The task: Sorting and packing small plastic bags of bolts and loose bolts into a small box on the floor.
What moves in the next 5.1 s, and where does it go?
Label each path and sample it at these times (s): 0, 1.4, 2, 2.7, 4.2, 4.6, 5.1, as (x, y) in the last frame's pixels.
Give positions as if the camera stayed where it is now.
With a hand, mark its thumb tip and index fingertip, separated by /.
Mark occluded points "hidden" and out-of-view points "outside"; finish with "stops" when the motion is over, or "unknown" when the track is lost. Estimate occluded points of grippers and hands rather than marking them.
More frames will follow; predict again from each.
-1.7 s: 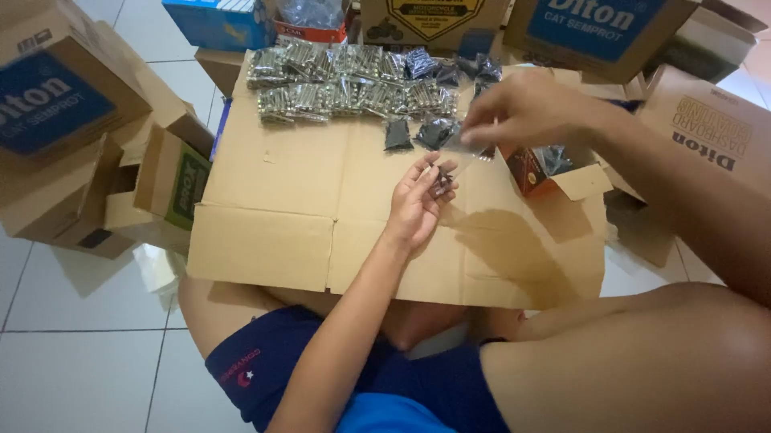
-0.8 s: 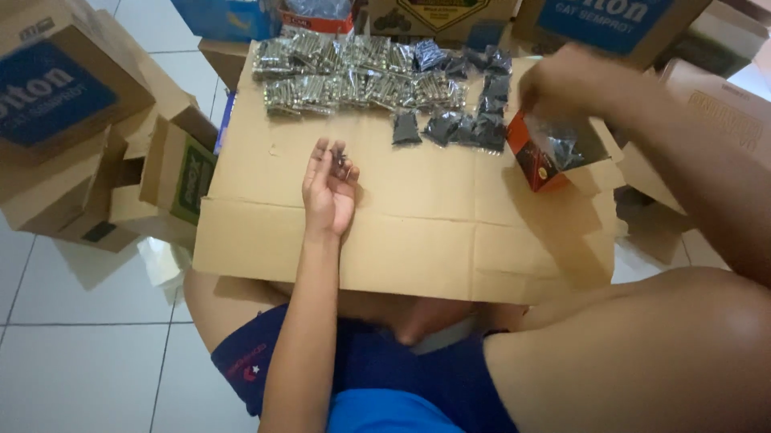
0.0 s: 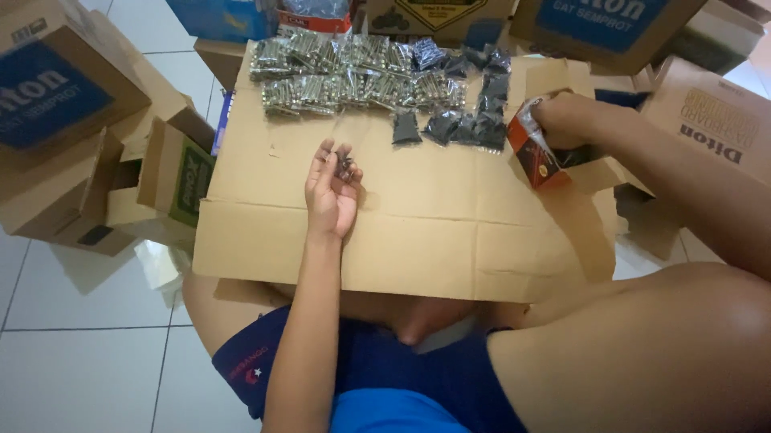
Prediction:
right hand: (549, 129)/(548, 128) (546, 124)/(549, 125) (544, 128)/(551, 130) (548, 134)/(553, 137) (566, 154)/(567, 151) (565, 156)/(564, 154) (563, 142)/(569, 146)

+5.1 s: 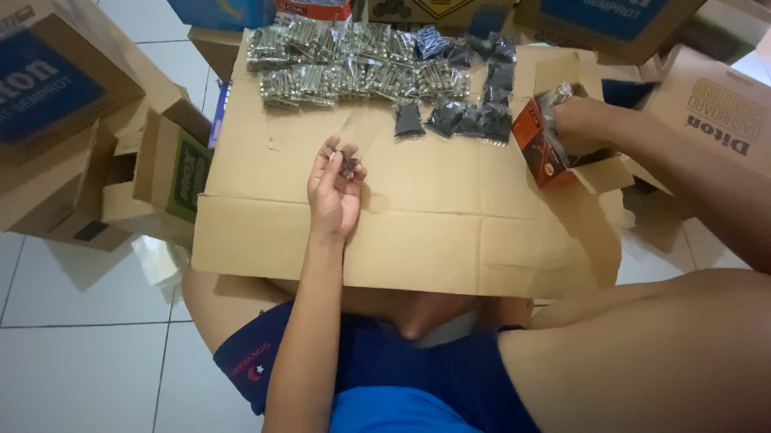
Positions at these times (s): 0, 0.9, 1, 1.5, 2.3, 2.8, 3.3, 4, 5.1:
small clear plastic bag of black screws: (348, 156) (349, 156) (348, 157) (349, 157) (448, 156) (454, 163) (453, 165) (430, 156) (327, 141)
left hand: (336, 154)/(332, 138) (335, 155)/(331, 139) (336, 155)/(332, 139) (336, 158)/(335, 140) (432, 159)/(434, 143) (436, 165)/(438, 148) (438, 163)/(439, 148) (414, 162)/(421, 151) (314, 144)/(317, 131)
right hand: (568, 135)/(574, 139) (562, 135)/(566, 138) (560, 138)/(564, 141) (572, 123)/(572, 121) (482, 114)/(479, 106) (486, 125)/(484, 127) (467, 138)/(470, 154) (485, 105)/(473, 90) (549, 130)/(546, 131)

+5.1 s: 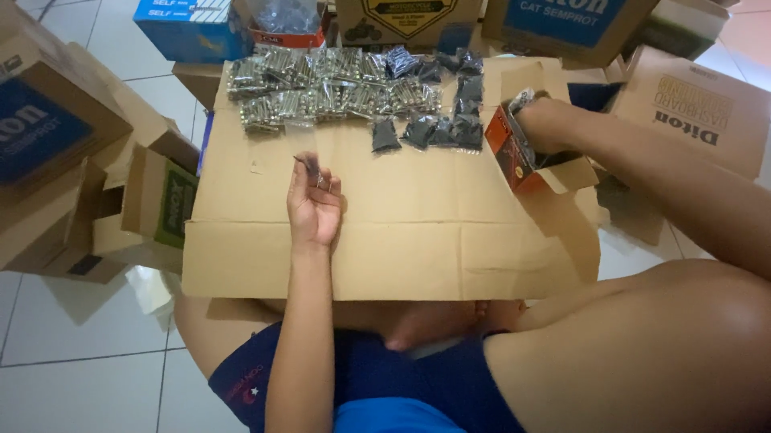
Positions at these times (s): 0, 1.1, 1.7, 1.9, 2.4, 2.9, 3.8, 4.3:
small clear plastic bag of black screws: (310, 161) (314, 164) (320, 168) (371, 175) (425, 175) (425, 177) (420, 175) (407, 172)
left hand: (297, 166)/(299, 153) (302, 168)/(304, 154) (307, 169)/(308, 156) (356, 173)/(357, 161) (405, 179)/(407, 168) (406, 181)/(407, 170) (405, 179)/(410, 166) (394, 179)/(397, 170)
right hand: (524, 136)/(522, 137) (530, 154)/(531, 143) (529, 138)/(528, 133) (527, 85)/(533, 71) (456, 138)/(450, 128) (460, 131)/(458, 126) (429, 146)/(431, 156) (440, 135)/(432, 125)

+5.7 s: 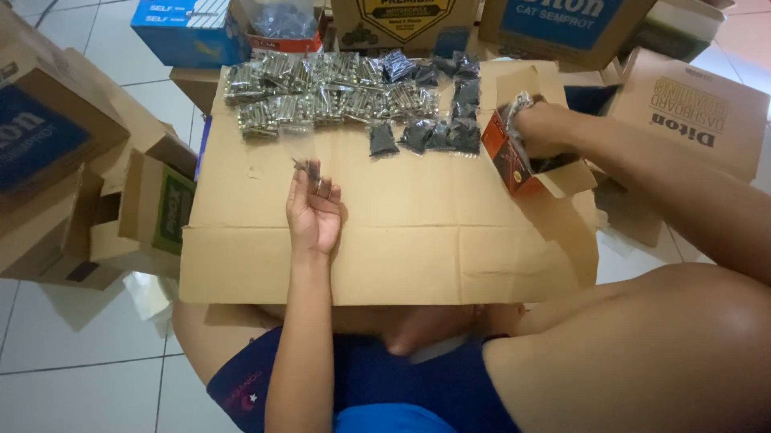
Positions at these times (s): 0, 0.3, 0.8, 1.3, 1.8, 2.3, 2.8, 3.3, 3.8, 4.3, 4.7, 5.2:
small clear plastic bag of black screws: (307, 164) (328, 169) (424, 177) (426, 178) (426, 177) (432, 184) (434, 183) (430, 184) (432, 177) (415, 177) (330, 162) (338, 164)
left hand: (301, 174)/(302, 162) (318, 172)/(316, 161) (413, 183)/(416, 174) (415, 185)/(419, 173) (417, 188)/(424, 174) (424, 192)/(427, 178) (422, 192)/(425, 176) (421, 190)/(423, 175) (421, 192)/(429, 176) (408, 187)/(414, 174) (324, 171)/(328, 161) (334, 174)/(335, 163)
right hand: (526, 142)/(527, 140) (529, 147)/(528, 145) (533, 150)/(531, 144) (525, 143)/(528, 132) (547, 124)/(534, 121) (463, 146)/(452, 146) (486, 145)/(478, 142) (444, 173)/(436, 163) (450, 156)/(446, 156) (475, 112)/(472, 108) (534, 145)/(535, 148) (529, 150)/(534, 146)

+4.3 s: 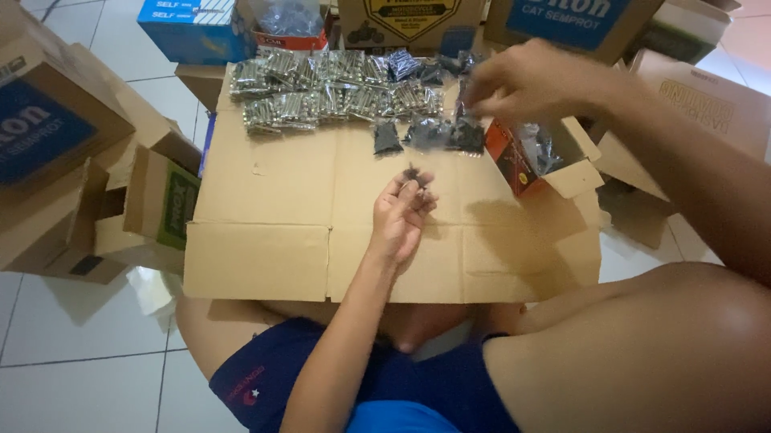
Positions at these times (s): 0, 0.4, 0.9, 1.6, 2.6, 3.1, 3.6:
small clear plastic bag of black screws: (419, 174) (334, 159) (342, 161) (350, 160) (383, 173) stops
left hand: (412, 185)/(417, 172) (328, 168)/(331, 158) (338, 171)/(339, 160) (347, 175)/(349, 163) (382, 182)/(380, 172) stops
right hand: (481, 110)/(477, 107) (537, 145)/(537, 148) (532, 150)/(537, 146) (547, 137)/(541, 133) (403, 155)/(399, 154) (404, 170)/(406, 166) (409, 166)/(403, 156)

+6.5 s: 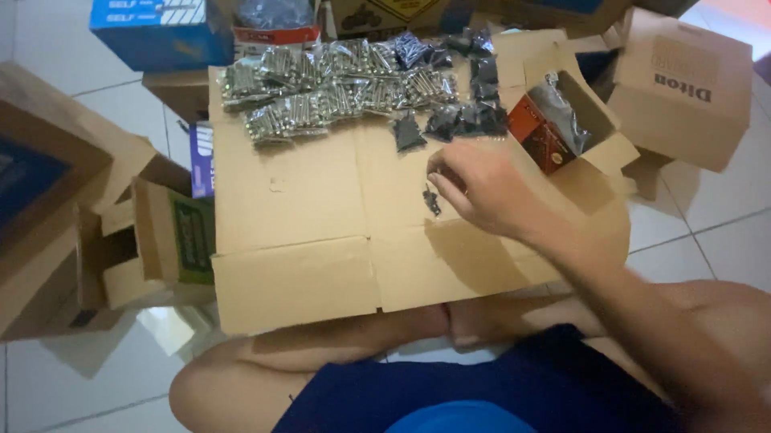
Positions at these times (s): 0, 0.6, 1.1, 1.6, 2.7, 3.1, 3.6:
small clear plastic bag of black screws: (432, 197) (448, 208) (470, 202) (450, 200) (412, 192) (407, 197) (407, 197)
right hand: (436, 178)/(438, 170) (447, 189)/(443, 189) (466, 190)/(466, 193) (459, 189)/(458, 189) (502, 146)/(504, 119) (553, 98)/(543, 97) (551, 120)/(548, 118)

